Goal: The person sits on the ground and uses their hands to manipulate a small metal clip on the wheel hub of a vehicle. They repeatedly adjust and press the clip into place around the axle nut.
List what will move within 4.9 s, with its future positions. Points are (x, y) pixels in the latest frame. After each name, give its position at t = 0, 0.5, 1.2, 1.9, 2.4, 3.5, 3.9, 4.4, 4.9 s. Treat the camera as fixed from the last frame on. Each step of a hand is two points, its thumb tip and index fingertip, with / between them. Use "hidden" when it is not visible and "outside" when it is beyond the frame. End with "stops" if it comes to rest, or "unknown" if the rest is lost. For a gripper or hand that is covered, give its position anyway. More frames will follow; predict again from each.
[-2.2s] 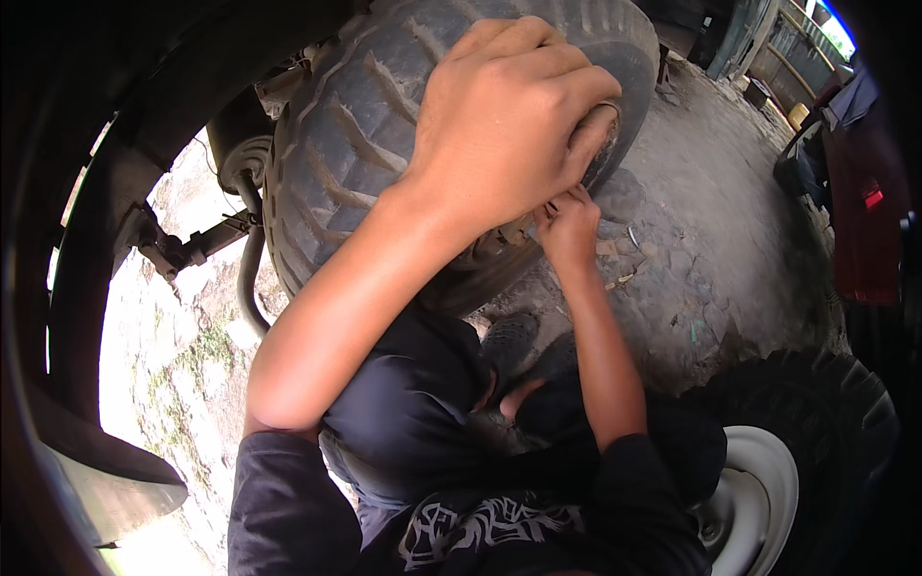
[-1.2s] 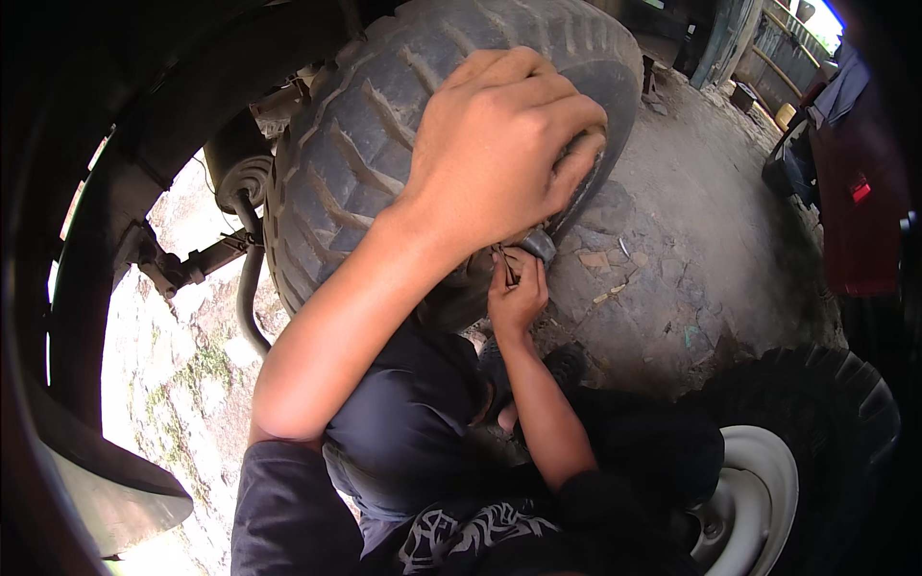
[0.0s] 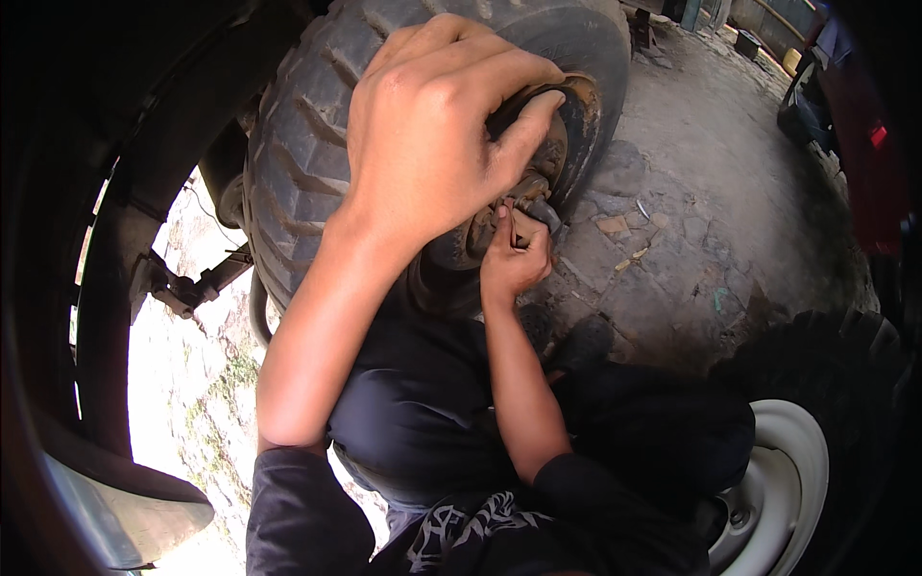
small piece of reddish-brown sandpaper: (511, 219) (512, 224) (519, 217) (508, 227) (519, 211) (553, 249) (565, 246) (553, 254) (565, 258)
left hand: (540, 101)/(544, 75) (540, 98)/(546, 79) (518, 88)/(542, 68) (513, 82)/(540, 63) (513, 84)/(540, 68) (541, 131)/(563, 114) (553, 221)/(583, 190) (541, 221)/(567, 205) (551, 234)/(570, 213)
right hand: (502, 209)/(513, 218) (501, 209)/(509, 223) (506, 204)/(515, 217) (499, 211)/(506, 226) (506, 201)/(516, 213) (552, 234)/(561, 232) (588, 237)/(582, 223) (552, 241)/(561, 225) (562, 242)/(570, 227)

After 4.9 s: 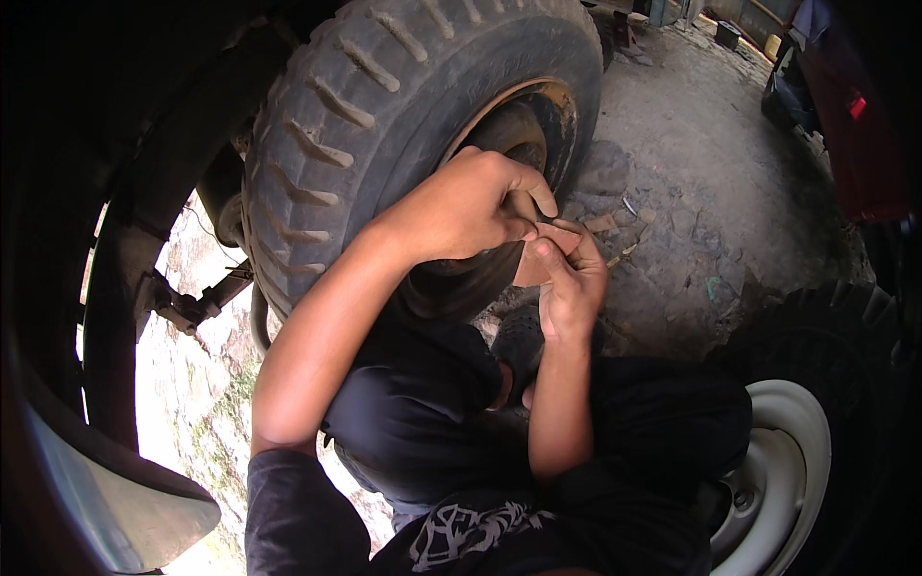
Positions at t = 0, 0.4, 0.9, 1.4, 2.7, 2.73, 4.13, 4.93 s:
small piece of reddish-brown sandpaper: (545, 253) (545, 236) (567, 250) (556, 249) (514, 213) (515, 213) (510, 212) hidden
left hand: (528, 231)/(545, 210) (523, 217)/(542, 198) (526, 229)/(540, 223) (518, 219)/(539, 211) (483, 83)/(503, 62) (484, 84)/(505, 64) (484, 81)/(509, 64) (494, 96)/(522, 84)
right hand: (541, 239)/(549, 224) (528, 242)/(529, 229) (572, 253)/(564, 229) (562, 232)/(549, 214) (499, 197)/(510, 195) (498, 197)/(509, 196) (491, 190)/(502, 192) (504, 179)/(518, 187)

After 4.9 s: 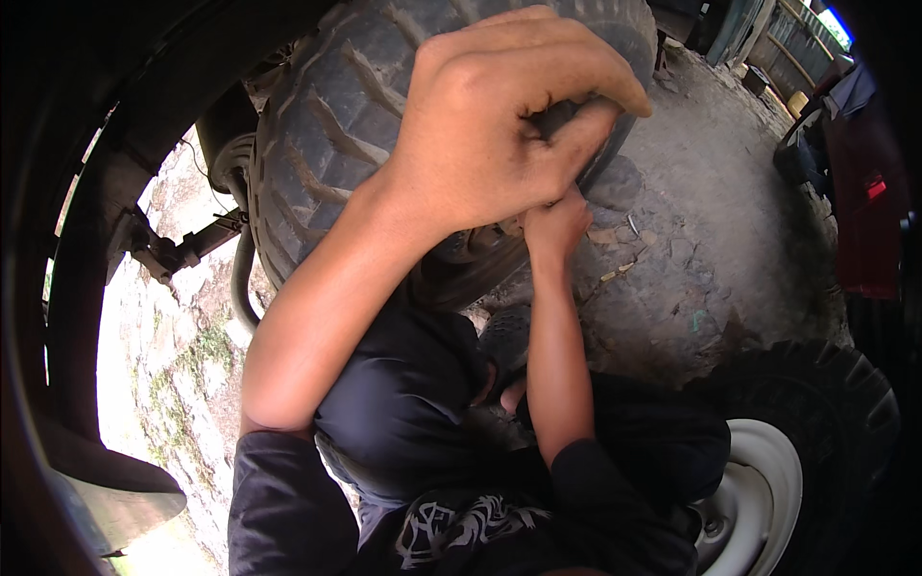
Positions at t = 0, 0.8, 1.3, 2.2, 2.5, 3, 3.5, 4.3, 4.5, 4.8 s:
small piece of reddish-brown sandpaper: hidden hidden (501, 230) (582, 240) (583, 241) (575, 242) (575, 246) (582, 245) (582, 231) (585, 223)
left hand: (600, 93)/(641, 94) (593, 94)/(632, 97) (592, 91)/(630, 94) (574, 208)/(597, 179) (568, 210)/(595, 193) (556, 211)/(584, 200) (565, 220)/(584, 203) (577, 226)/(580, 207) (576, 215)/(576, 195) (582, 211)/(580, 189)
right hand: (531, 174)/(542, 185) (534, 171)/(540, 189) (510, 200)/(517, 215) (595, 228)/(588, 220) (592, 227)/(598, 213) (585, 230)/(591, 214) (592, 229)/(589, 217) (602, 227)/(601, 216) (593, 226)/(596, 217) (587, 227)/(591, 219)

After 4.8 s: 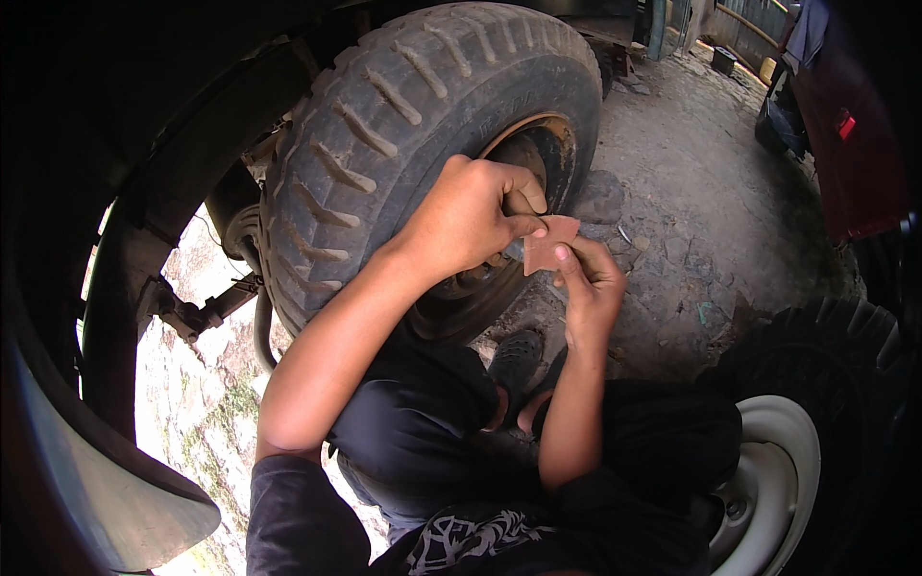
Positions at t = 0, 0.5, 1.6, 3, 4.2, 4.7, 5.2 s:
small piece of reddish-brown sandpaper: (549, 243) (545, 272) (515, 253) (502, 262) (498, 264) (495, 260) (505, 256)
left hand: (538, 234)/(534, 214) (546, 252)/(553, 226) (549, 212)/(555, 184) (554, 221)/(559, 206) (549, 224)/(558, 209) (548, 227)/(554, 210) (544, 225)/(550, 208)
right hand: (555, 246)/(560, 238) (563, 247)/(551, 235) (511, 255)/(512, 249) (497, 263)/(498, 258) (496, 265)/(499, 259) (495, 265)/(499, 260) (500, 260)/(505, 254)

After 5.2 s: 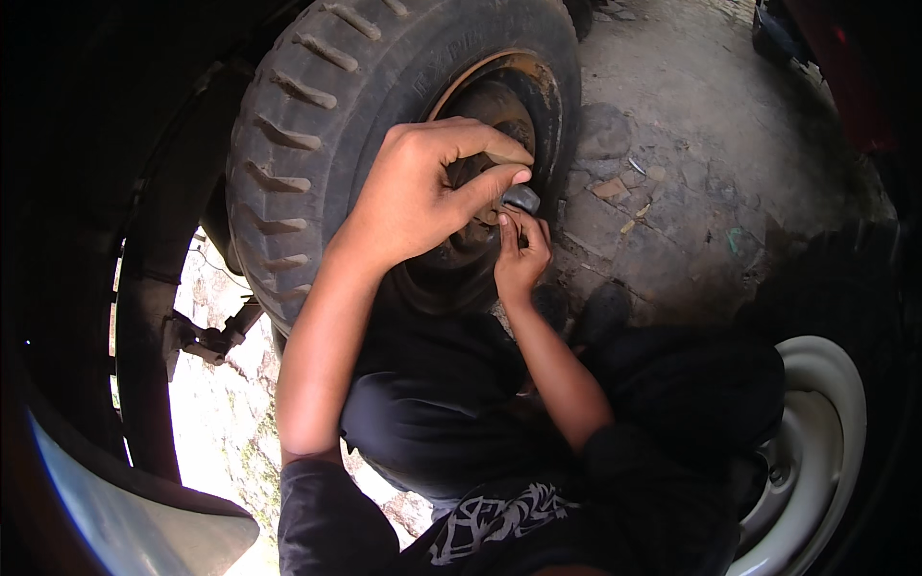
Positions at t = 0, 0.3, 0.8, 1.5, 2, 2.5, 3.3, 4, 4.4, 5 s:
small piece of reddish-brown sandpaper: (506, 213) (502, 217) (501, 216) (500, 213) (495, 226) (501, 235) (505, 233) (507, 232) (503, 231) hidden
right hand: (501, 219)/(505, 212) (496, 220)/(498, 217) (498, 214)/(495, 213) (500, 211)/(497, 211) (479, 209)/(485, 204) (486, 217)/(493, 222) (487, 204)/(496, 214) (491, 209)/(503, 216) (487, 213)/(497, 219) (487, 200)/(495, 207)

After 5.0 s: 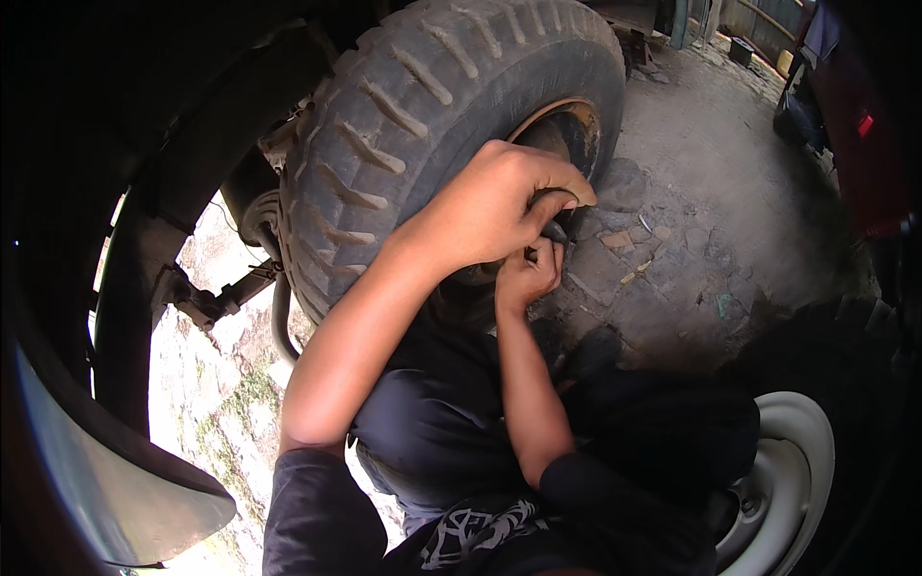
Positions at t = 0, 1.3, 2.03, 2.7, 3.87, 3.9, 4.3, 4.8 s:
left hand: (566, 202)/(589, 196) (564, 202)/(588, 195) (559, 223)/(582, 202) (554, 233)/(579, 208) (559, 244)/(574, 218) (560, 243)/(573, 217) (564, 240)/(564, 213) (568, 236)/(568, 213)
right hand: (516, 228)/(522, 236) (512, 241)/(518, 243) (573, 241)/(568, 234) (578, 247)/(577, 234) (572, 255)/(579, 246) (573, 254)/(580, 244) (576, 249)/(577, 243) (583, 245)/(584, 242)

